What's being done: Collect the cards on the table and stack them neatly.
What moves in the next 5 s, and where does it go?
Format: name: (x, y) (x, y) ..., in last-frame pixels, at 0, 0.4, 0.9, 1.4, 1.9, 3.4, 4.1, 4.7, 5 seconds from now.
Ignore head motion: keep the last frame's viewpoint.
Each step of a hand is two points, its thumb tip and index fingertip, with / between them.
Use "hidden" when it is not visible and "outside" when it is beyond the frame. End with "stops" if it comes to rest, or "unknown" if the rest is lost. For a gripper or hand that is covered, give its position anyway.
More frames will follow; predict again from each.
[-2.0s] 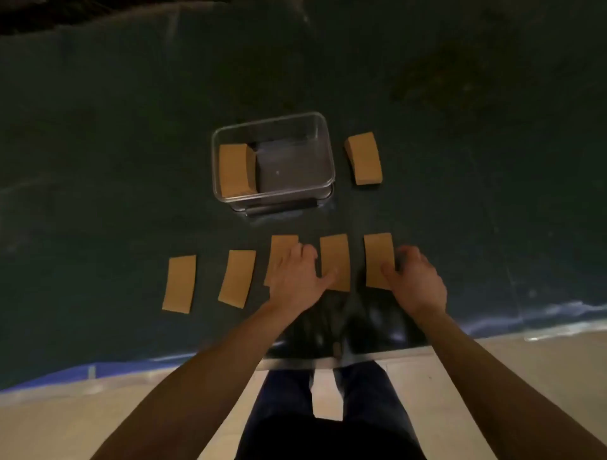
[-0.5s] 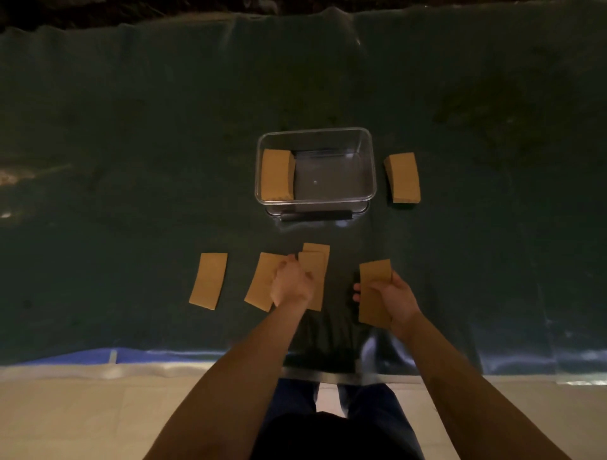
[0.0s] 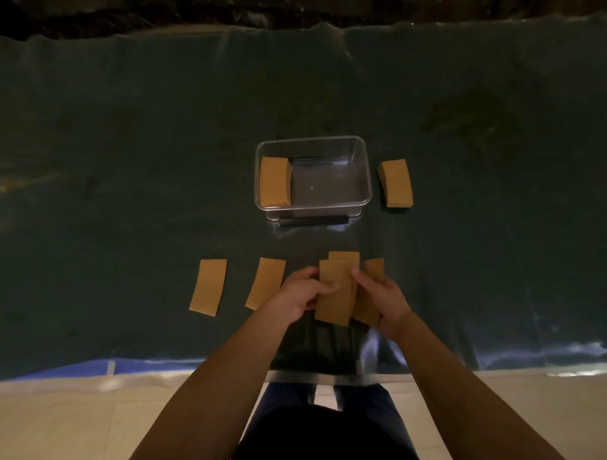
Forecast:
brown cardboard card: (209, 286) (209, 286) (209, 286) (209, 286) (209, 286) (320, 282) (357, 249) (415, 221) (396, 230)
brown cardboard card: (335, 292) (344, 302) (332, 301) (336, 291) (338, 294) hidden hidden hidden hidden
left hand: (340, 286)/(331, 273) (351, 296)/(323, 249) (334, 336)/(347, 252) (311, 295)/(294, 246) (261, 281)/(256, 273) (300, 263)/(285, 238) (387, 250)/(382, 232) (480, 210)/(463, 195) (443, 194)/(422, 190)
right hand: (353, 270)/(352, 274) (338, 275)/(327, 278) (311, 286)/(301, 272) (327, 274)/(320, 274) (329, 278)/(328, 276) (294, 275)/(288, 283) (344, 289)/(340, 255) (438, 245)/(429, 229) (438, 218)/(434, 215)

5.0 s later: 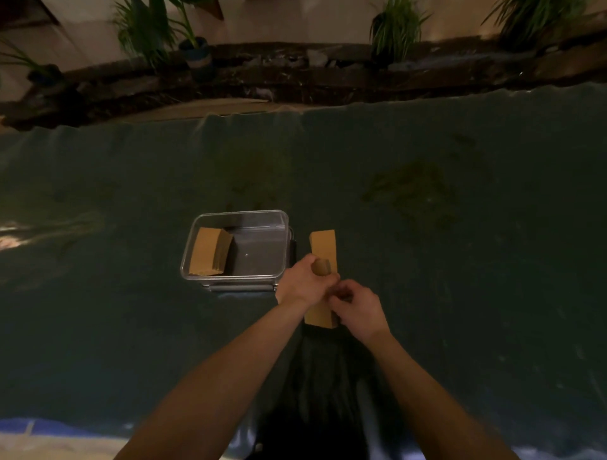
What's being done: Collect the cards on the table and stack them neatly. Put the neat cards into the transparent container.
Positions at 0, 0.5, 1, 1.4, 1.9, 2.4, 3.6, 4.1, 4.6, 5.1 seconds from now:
brown cardboard card: (322, 299) (327, 270) (327, 261) hidden hidden hidden hidden hidden hidden hidden
stack of brown cardboard cards: (323, 248) (323, 248) (323, 248) (324, 254) (324, 256) (320, 283) (193, 363) (211, 359) stops
left hand: (339, 272)/(324, 266) (318, 260)/(313, 255) (314, 250)/(314, 249) (316, 250)/(305, 247) (316, 249)/(311, 252) (312, 286)/(314, 280) (184, 379)/(191, 349) (205, 374)/(208, 342) (171, 357)/(176, 333) (179, 352)/(187, 333)
right hand: (329, 297)/(329, 293) (336, 266)/(335, 263) (334, 248)/(336, 249) (335, 249)/(337, 251) (323, 258)/(330, 259) (321, 285)/(327, 271) (203, 382)/(198, 349) (215, 378)/(222, 349) stops

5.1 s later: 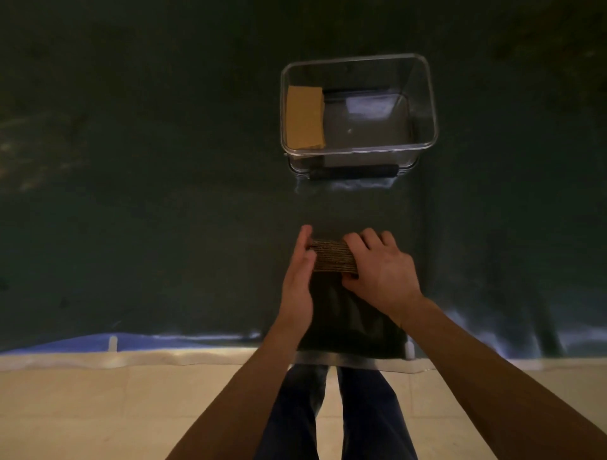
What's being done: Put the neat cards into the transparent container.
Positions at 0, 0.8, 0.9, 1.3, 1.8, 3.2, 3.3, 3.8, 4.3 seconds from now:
stack of brown cardboard cards: (337, 256) (350, 260) (357, 258) (354, 259) (353, 259) (345, 264) (345, 267) stops
left hand: (304, 249)/(293, 229) (336, 277)/(333, 245) (336, 276)/(332, 244) (334, 276)/(330, 244) (332, 276)/(330, 245) (318, 279)/(316, 250) stops
right hand: (343, 278)/(348, 245) (350, 276)/(357, 239) (368, 278)/(379, 232) (365, 297)/(389, 245) (365, 293)/(389, 243) (356, 283)/(365, 253) (356, 283)/(365, 254) (358, 282)/(367, 251) (361, 285)/(368, 255)

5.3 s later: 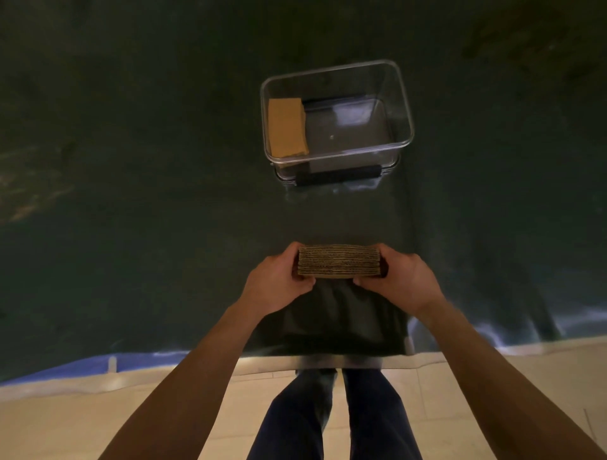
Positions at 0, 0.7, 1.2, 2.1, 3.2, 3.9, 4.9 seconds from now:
stack of brown cardboard cards: (339, 261) (331, 168) (288, 137) (365, 76) (366, 109) (378, 123) (378, 125)
left hand: (315, 279)/(311, 255) (301, 172)/(294, 156) (280, 118)/(269, 133) (367, 24)/(343, 48) (363, 95)/(354, 98) (375, 116)/(369, 116) (372, 115)/(370, 121)
right hand: (355, 278)/(364, 256) (340, 213)/(354, 212) (278, 196)/(296, 221) (375, 9)/(359, 40) (400, 93)/(394, 94) (396, 102)/(397, 101) (399, 96)/(398, 100)

